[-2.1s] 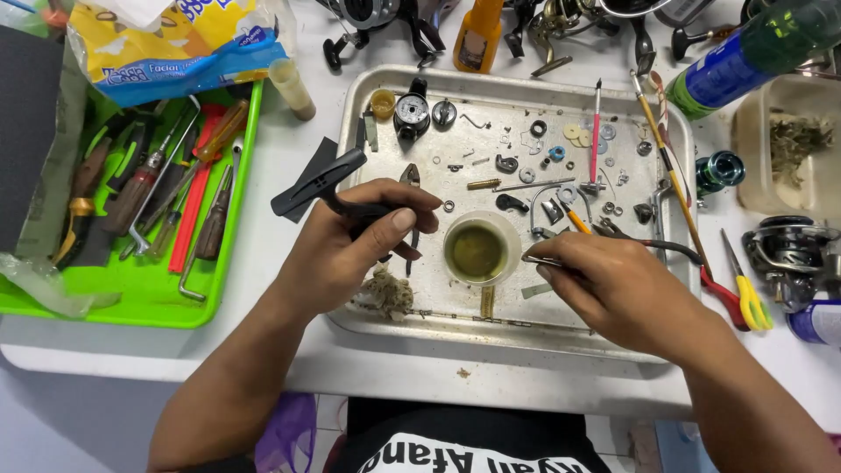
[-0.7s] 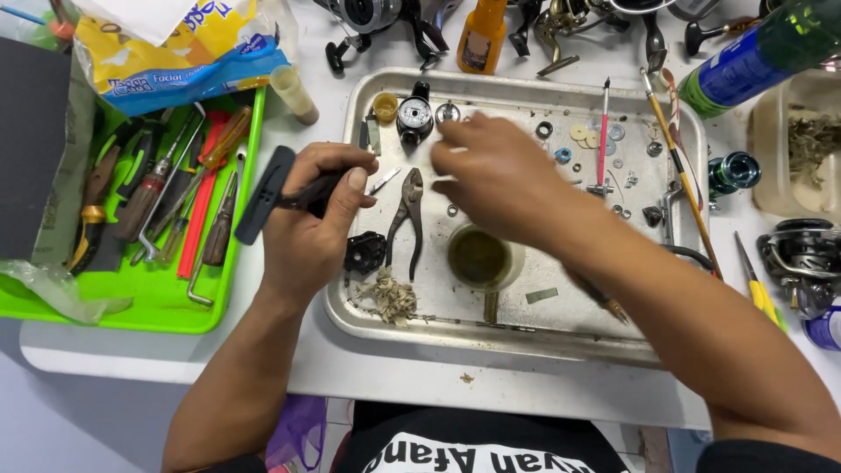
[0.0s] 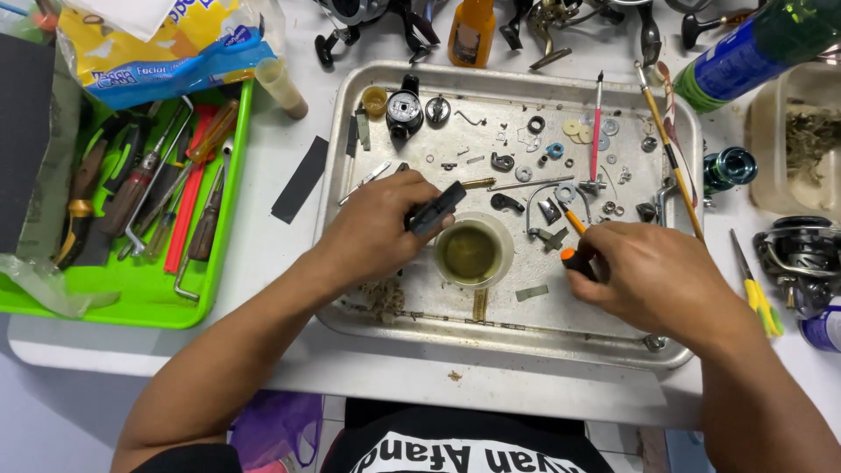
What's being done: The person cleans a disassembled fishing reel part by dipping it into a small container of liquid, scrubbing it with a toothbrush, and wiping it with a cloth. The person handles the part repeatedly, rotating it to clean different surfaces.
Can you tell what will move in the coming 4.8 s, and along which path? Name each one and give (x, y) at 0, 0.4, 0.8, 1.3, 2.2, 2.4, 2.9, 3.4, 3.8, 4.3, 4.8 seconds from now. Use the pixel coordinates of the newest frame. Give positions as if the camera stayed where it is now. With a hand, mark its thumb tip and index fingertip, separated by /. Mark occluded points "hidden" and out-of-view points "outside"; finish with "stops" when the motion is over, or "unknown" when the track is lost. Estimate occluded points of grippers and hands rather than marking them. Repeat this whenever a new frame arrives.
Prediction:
black fishing reel body: (431, 213) (446, 243) (449, 251) (449, 255) (441, 245) (433, 246) (443, 265) (438, 258) (434, 255) (436, 260) (404, 227)
black and orange screwdriver: (578, 260) (570, 235) (518, 234) (509, 238) (515, 236) (530, 230) (540, 228) (588, 252) (577, 275) (551, 278) (553, 282)
left hand: (440, 221)/(438, 213) (430, 237)/(440, 219) (435, 241)/(444, 219) (428, 242)/(446, 220) (424, 234)/(442, 215) (439, 224)/(448, 219) (464, 254)/(466, 237) (454, 236)/(460, 232) (458, 244)/(459, 232) (459, 243)/(471, 234) (460, 236)/(459, 240)
right hand: (572, 276)/(602, 270) (586, 248)/(583, 219) (533, 258)/(531, 218) (526, 261)/(521, 222) (532, 259)/(527, 217) (547, 247)/(542, 219) (562, 244)/(557, 212) (600, 256)/(605, 236) (607, 307)/(593, 272) (519, 269)/(524, 249) (462, 241)/(470, 232)

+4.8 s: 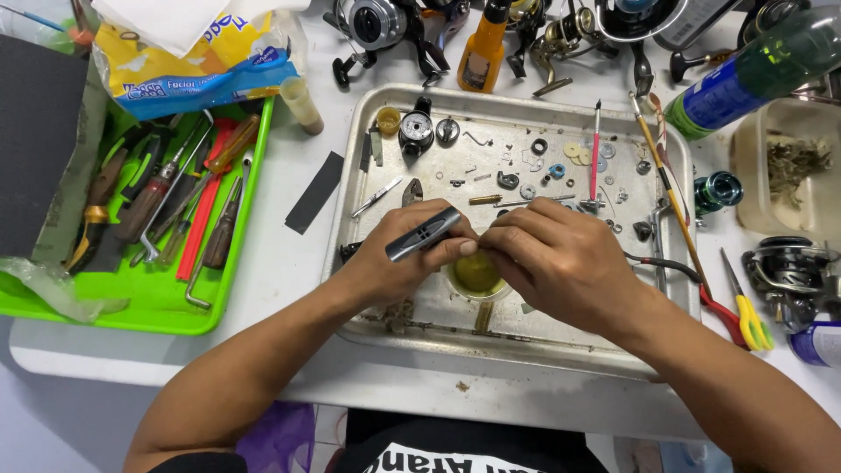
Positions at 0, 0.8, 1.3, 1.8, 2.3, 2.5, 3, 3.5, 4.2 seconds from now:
black fishing reel body: (423, 235) (367, 180) (364, 178) (364, 177) (364, 177) (364, 177) (363, 177) (361, 176) (344, 168)
left hand: (476, 244)/(475, 249) (422, 174)/(439, 182) (418, 171)/(436, 184) (416, 169)/(436, 186) (415, 169)/(435, 185) (415, 169)/(435, 185) (414, 169)/(433, 186) (413, 166)/(433, 183) (396, 153)/(417, 166)
right hand: (478, 249)/(486, 240) (470, 203)/(470, 199) (476, 184)/(479, 175) (482, 182)/(483, 180) (485, 185)/(481, 183) (485, 190)/(479, 186) (490, 184)/(483, 183) (489, 186)/(477, 188) (469, 232)/(465, 216)

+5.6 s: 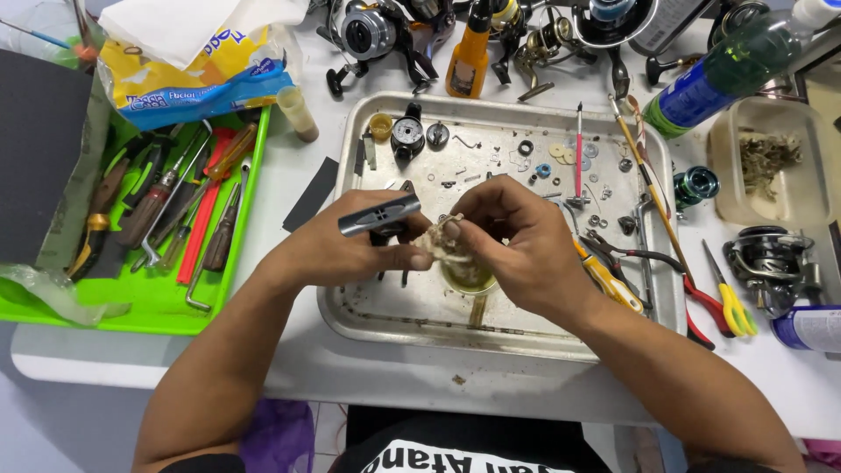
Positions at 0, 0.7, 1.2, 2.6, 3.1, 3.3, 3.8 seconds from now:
black fishing reel body: (381, 219) (359, 242) (413, 228) (419, 241) (423, 244) (423, 241) (387, 206)
dirty crumpled cloth: (447, 244) (428, 257) (619, 312) hidden (613, 326) (613, 326) hidden
small clear plastic cup: (469, 273) (469, 273) (469, 273) (486, 256) (486, 262) (484, 261) (470, 256)
left hand: (431, 263)/(426, 244) (411, 237)/(429, 239) (448, 243)/(438, 236) (445, 237)/(461, 197) (449, 239)/(464, 202) (444, 239)/(457, 203) (426, 198)/(454, 202)
right hand: (452, 227)/(453, 213) (439, 259)/(433, 235) (630, 326)/(613, 302) (525, 243)/(508, 229) (525, 246)/(508, 233) (521, 242)/(504, 229) (506, 244)/(491, 230)

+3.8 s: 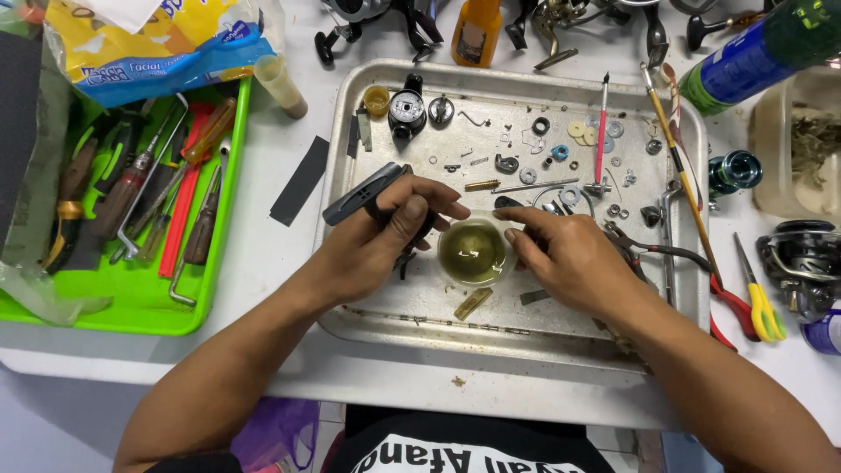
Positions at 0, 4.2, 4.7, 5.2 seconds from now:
black fishing reel body: (378, 205) (424, 247) (430, 236) (424, 233)
left hand: (423, 199)/(457, 198) (465, 253)/(493, 207) (469, 243)/(494, 200) (462, 240)/(491, 199)

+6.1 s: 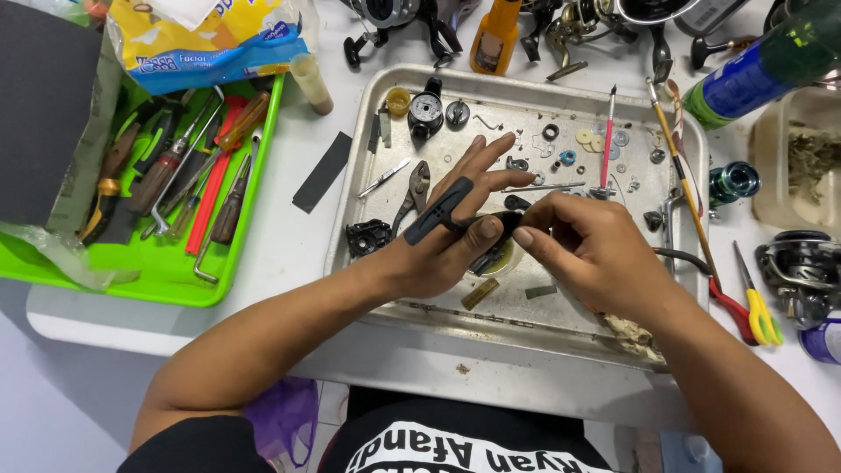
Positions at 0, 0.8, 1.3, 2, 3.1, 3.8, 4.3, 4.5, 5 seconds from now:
black fishing reel body: (463, 226) (498, 235) (488, 228) (475, 228) (472, 233) (474, 240) (473, 232) stops
toothbrush: (679, 127) (679, 127) (679, 127) (679, 127) (695, 88) (543, 219) (527, 247) (529, 250) (526, 243)
left hand: (496, 224)/(529, 180) (470, 213)/(484, 202) (468, 212)/(484, 163) (464, 210)/(475, 178) (470, 220)/(478, 186) (471, 233)/(483, 189) (476, 226)/(469, 178) (475, 223)/(476, 175) (476, 222)/(493, 181)
right hand: (519, 237)/(527, 234) (536, 213)/(527, 217) (623, 262)/(649, 255) (693, 155)/(709, 149) (688, 115)/(722, 144) (577, 252)/(592, 246) (596, 277)/(557, 258) (588, 278)/(563, 258) (598, 250)/(551, 225)

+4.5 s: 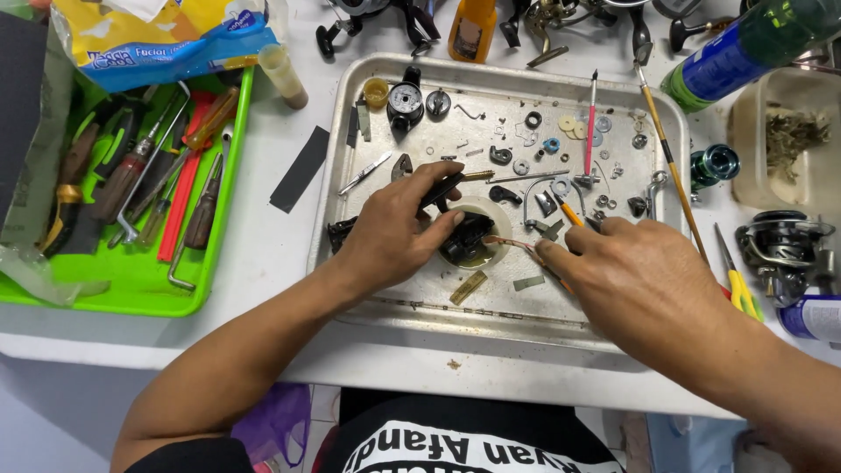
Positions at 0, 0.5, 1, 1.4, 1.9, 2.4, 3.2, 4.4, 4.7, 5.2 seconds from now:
toothbrush: (518, 244) (514, 237) (514, 249) (508, 228) (511, 226) (510, 224) (507, 228) (502, 226) stops
left hand: (461, 219)/(461, 169) (463, 218)/(479, 175) (470, 225)/(496, 187) (477, 219)/(500, 180) (476, 213)/(498, 170) (476, 209)/(494, 168) (474, 206)/(494, 160) (474, 206)/(493, 161) (471, 205)/(490, 162) (471, 200)/(484, 163)
right hand: (578, 270)/(552, 250) (586, 241)/(539, 217) (577, 248)/(533, 218) (576, 217)/(533, 197) (583, 212)/(539, 194) (584, 216)/(535, 194) (574, 213)/(534, 196) (578, 210)/(531, 196) (578, 207)/(533, 196) (585, 229)/(538, 207)

